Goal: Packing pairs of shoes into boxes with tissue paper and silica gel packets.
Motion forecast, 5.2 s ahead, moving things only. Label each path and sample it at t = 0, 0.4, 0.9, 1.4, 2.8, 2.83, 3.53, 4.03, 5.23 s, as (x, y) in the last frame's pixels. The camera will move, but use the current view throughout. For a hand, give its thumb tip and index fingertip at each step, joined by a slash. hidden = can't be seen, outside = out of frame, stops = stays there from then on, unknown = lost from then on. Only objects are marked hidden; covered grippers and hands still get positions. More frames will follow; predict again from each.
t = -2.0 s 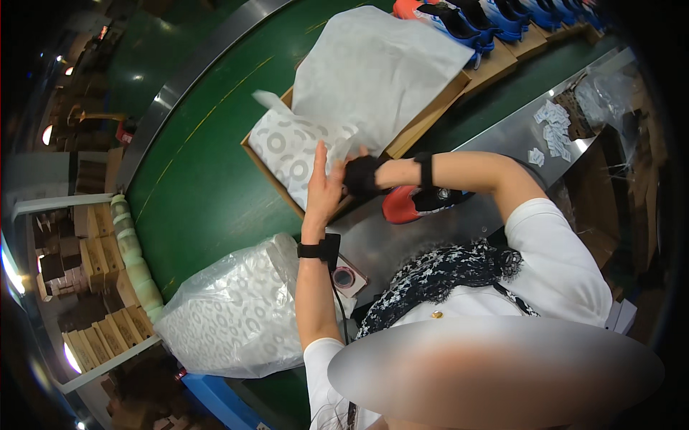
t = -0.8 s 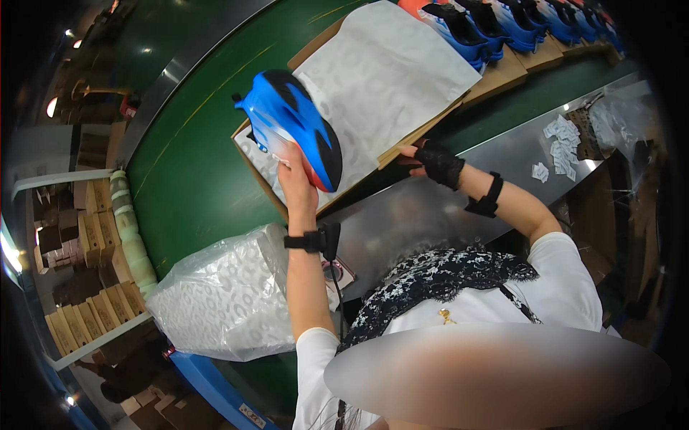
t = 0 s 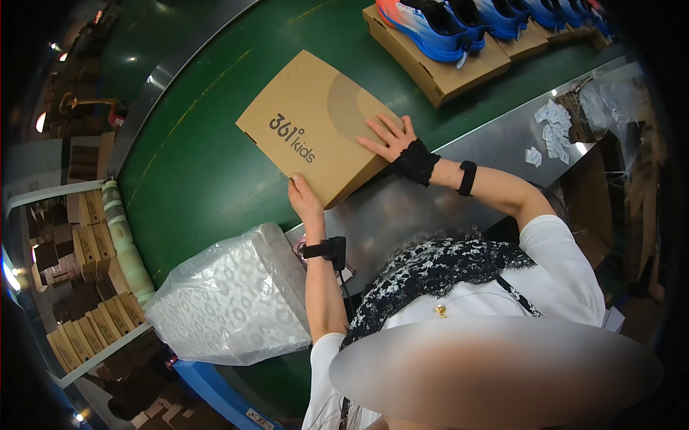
brown cardboard shoe box: (320, 127) (314, 119) (234, 190) (243, 364) hidden hidden hidden hidden hidden
brown cardboard shoe box: (441, 67) (441, 67) (441, 67) (441, 67) (398, 45) (398, 45) (359, 99) (371, 89) (371, 89)
blue and orange sneaker: (425, 32) (425, 32) (425, 32) (420, 28) (388, 227) stops
blue and orange sneaker: (461, 21) (461, 21) (461, 21) (453, 3) (419, 184) (421, 183) (408, 186) stops
white silica gel packet: hidden hidden hidden hidden hidden hidden hidden (494, 120) (317, 139)
left hand: (297, 179)/(301, 174) (281, 161)/(299, 154) (209, 260)/(226, 228) (234, 363)/(238, 347) (415, 192)/(406, 177) (413, 190)/(405, 175) (336, 187)/(320, 183) (305, 197)/(300, 188) (193, 315)/(193, 314)
right hand: (386, 149)/(363, 140) (380, 120)/(350, 112) (413, 71)/(408, 45) (417, 47)/(419, 26) (372, 93)/(373, 88) (372, 95)/(372, 90) (512, 110)/(517, 102) (502, 120)/(502, 108) (457, 147)/(458, 132)

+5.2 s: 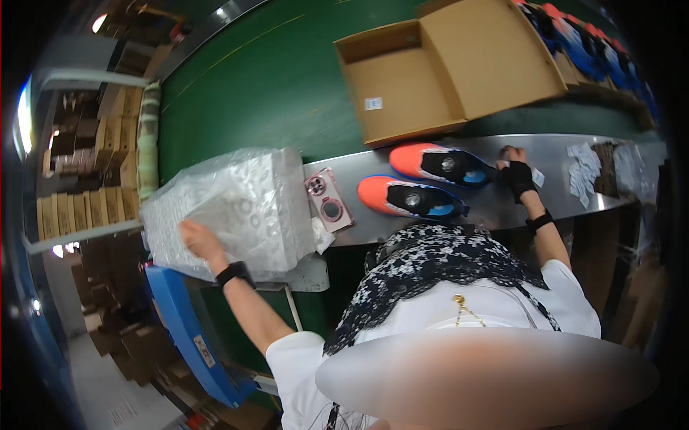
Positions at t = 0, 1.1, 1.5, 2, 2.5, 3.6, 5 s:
brown cardboard shoe box: (441, 75) (441, 75) (441, 75) (441, 75) (441, 75) (441, 75) (369, 82)
blue and orange sneaker: (411, 199) (411, 199) (411, 199) (385, 168) (365, 107) hidden hidden
blue and orange sneaker: (441, 164) (441, 164) (441, 164) (441, 164) (441, 164) (412, 140) hidden
white patterned tissue sheet: (221, 215) (433, 72) (442, 67) (417, 70) (446, 49) (440, 53) hidden
left hand: (186, 220)/(187, 221) (315, 110)/(282, 105) (332, 121)/(331, 123) (281, 102)/(284, 106) (296, 57)/(318, 50) (406, 178)/(396, 138) (330, 110)/(337, 116)
right hand: (500, 160)/(506, 147) (612, 75)/(629, 96) (503, 152)/(505, 141) (458, 188)/(456, 180) (377, 131)/(384, 126) (430, 154)/(415, 110) (425, 115)/(411, 100)

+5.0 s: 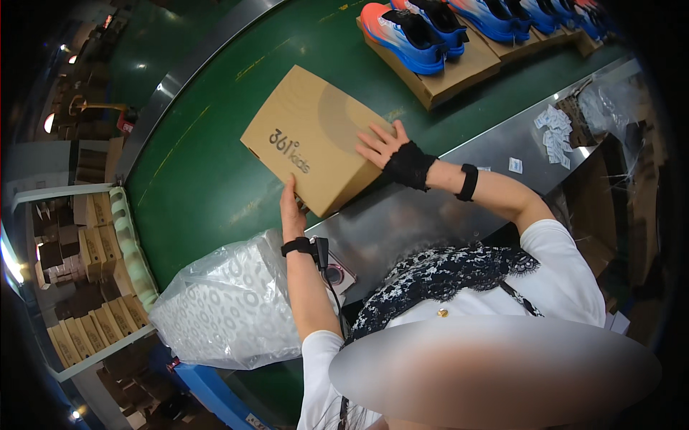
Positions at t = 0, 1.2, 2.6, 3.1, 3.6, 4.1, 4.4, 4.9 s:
brown cardboard shoe box: (441, 73) (441, 73) (398, 92) (369, 109) (387, 100) (404, 114) (414, 122) (439, 143)
blue and orange sneaker: (401, 39) (394, 63) (417, 240) stops
blue and orange sneaker: (436, 26) (411, 35) (403, 204) stops
white silica gel packet: (483, 169) (483, 169) (483, 169) (464, 159) (405, 121) (366, 123) (366, 123) hidden
white patterned tissue sheet: hidden hidden hidden hidden hidden (238, 304) (235, 308) (304, 160)
left hand: (289, 179)/(297, 180) (242, 367)/(241, 360) (378, 166)/(362, 143) (311, 186)/(310, 184) (251, 254)/(245, 246) (255, 302)/(242, 303) (218, 321)/(218, 321) (314, 142)/(299, 118)
right hand: (378, 155)/(360, 146) (408, 61)/(415, 44) (436, 153)/(437, 101) (465, 157)/(465, 143) (415, 132)/(409, 119) unknown

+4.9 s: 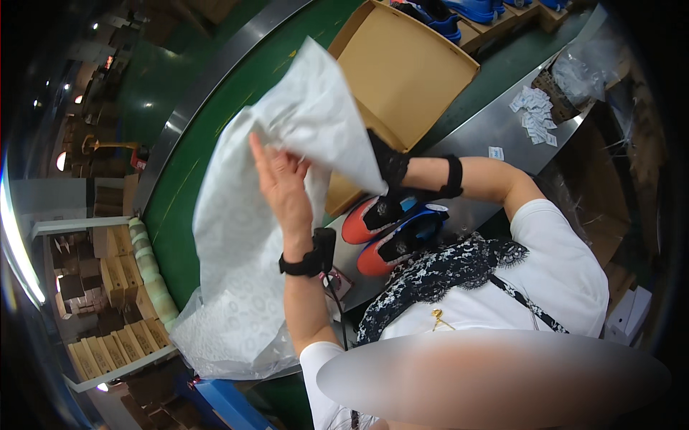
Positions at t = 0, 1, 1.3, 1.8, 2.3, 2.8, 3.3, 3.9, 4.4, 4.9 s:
brown cardboard shoe box: (388, 97) (388, 97) (388, 97) (388, 97) (388, 97) (388, 97) (388, 97) (295, 155) (296, 155) (357, 183)
blue and orange sneaker: (401, 242) (401, 242) (383, 241) (316, 163) hidden hidden hidden hidden hidden hidden
blue and orange sneaker: (379, 214) (379, 214) (379, 214) (379, 214) (379, 214) (359, 203) (315, 148) hidden hidden hidden
white patterned tissue sheet: (269, 172) (361, 103) (353, 113) (343, 105) (342, 116) (340, 113) (340, 113) hidden hidden hidden
left hand: (276, 157)/(267, 139) (301, 185)/(305, 185) (294, 205)/(297, 204) (298, 189)/(287, 183) (346, 179)/(338, 176) (367, 225)/(345, 202) (311, 152)/(325, 161) (270, 205)/(283, 200) (281, 194)/(293, 192) (338, 230)/(311, 199)
right hand: (329, 167)/(313, 146) (436, 232)/(439, 226) (423, 237)/(428, 229) (335, 175)/(342, 169) (395, 168)/(395, 157) (383, 203)/(381, 199) (392, 203)/(386, 191) (356, 173)/(338, 163) (351, 169)/(335, 158) (337, 141)/(330, 107)

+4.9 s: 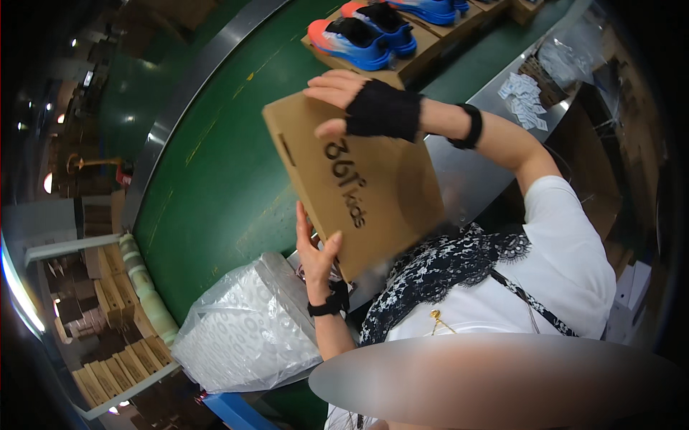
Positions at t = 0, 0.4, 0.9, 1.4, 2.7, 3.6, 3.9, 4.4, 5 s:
brown cardboard shoe box: (361, 183) (384, 194) (234, 354) (278, 413) stops
brown cardboard shoe box: (398, 64) (398, 64) (398, 64) (398, 64) (338, 116) (335, 114) (335, 114) (298, 131) (324, 123)
blue and orange sneaker: (349, 44) (349, 44) (332, 52) (338, 141) (399, 240) stops
blue and orange sneaker: (382, 27) (382, 27) (361, 23) (336, 98) (377, 211) stops
white silica gel packet: (487, 141) (487, 141) (487, 141) (487, 141) (487, 141) (437, 138) (339, 132) (315, 129) (285, 126)
left hand: (340, 233)/(307, 204) (368, 249)/(331, 217) (270, 393)/(263, 388) (272, 384)/(268, 369) (326, 176)/(304, 163) (327, 201)/(319, 194) (263, 257)/(258, 250) (271, 319)/(253, 324) (221, 352)/(223, 351)
right hand: (331, 141)/(321, 106) (312, 150)/(318, 128) (355, 68)/(351, 47) (386, 140)/(378, 119) (381, 161)/(370, 121) (438, 143)/(437, 135) (362, 146)/(346, 131) (320, 113)/(302, 110) (354, 169)/(344, 171)

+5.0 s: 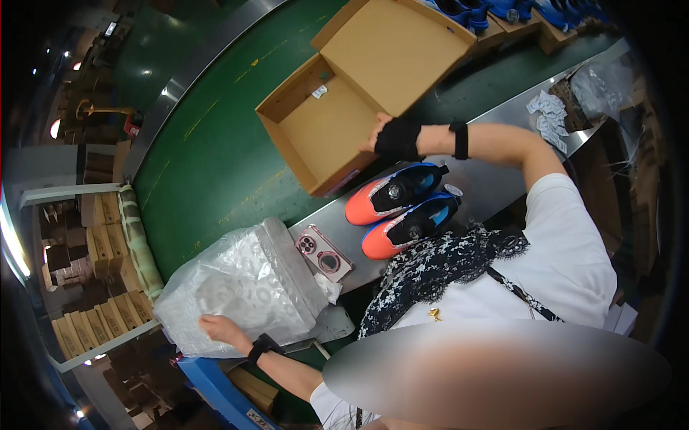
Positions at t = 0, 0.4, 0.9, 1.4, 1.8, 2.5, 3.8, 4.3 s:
brown cardboard shoe box: (355, 97) (399, 113) (399, 113) (399, 113) (399, 113) (399, 113) (322, 117) (327, 122)
blue and orange sneaker: (410, 226) (410, 226) (410, 226) (410, 226) (350, 208) (336, 171) hidden hidden
white patterned tissue sheet: (226, 301) (246, 186) (328, 104) (346, 96) (335, 96) (334, 96) hidden hidden
left hand: (205, 316)/(207, 317) (220, 169)/(222, 164) (310, 160)/(284, 145) (287, 178)/(288, 189) (284, 186)/(286, 182) (313, 152)/(321, 150) (273, 166)/(281, 162) (300, 162)/(310, 161)
right hand: (376, 149)/(365, 149) (340, 196)/(309, 160) (471, 4)/(462, 6) (434, 186)/(434, 182) (399, 196)/(408, 183) (369, 141)/(371, 130) (384, 133)/(366, 116) (381, 137)/(358, 130)

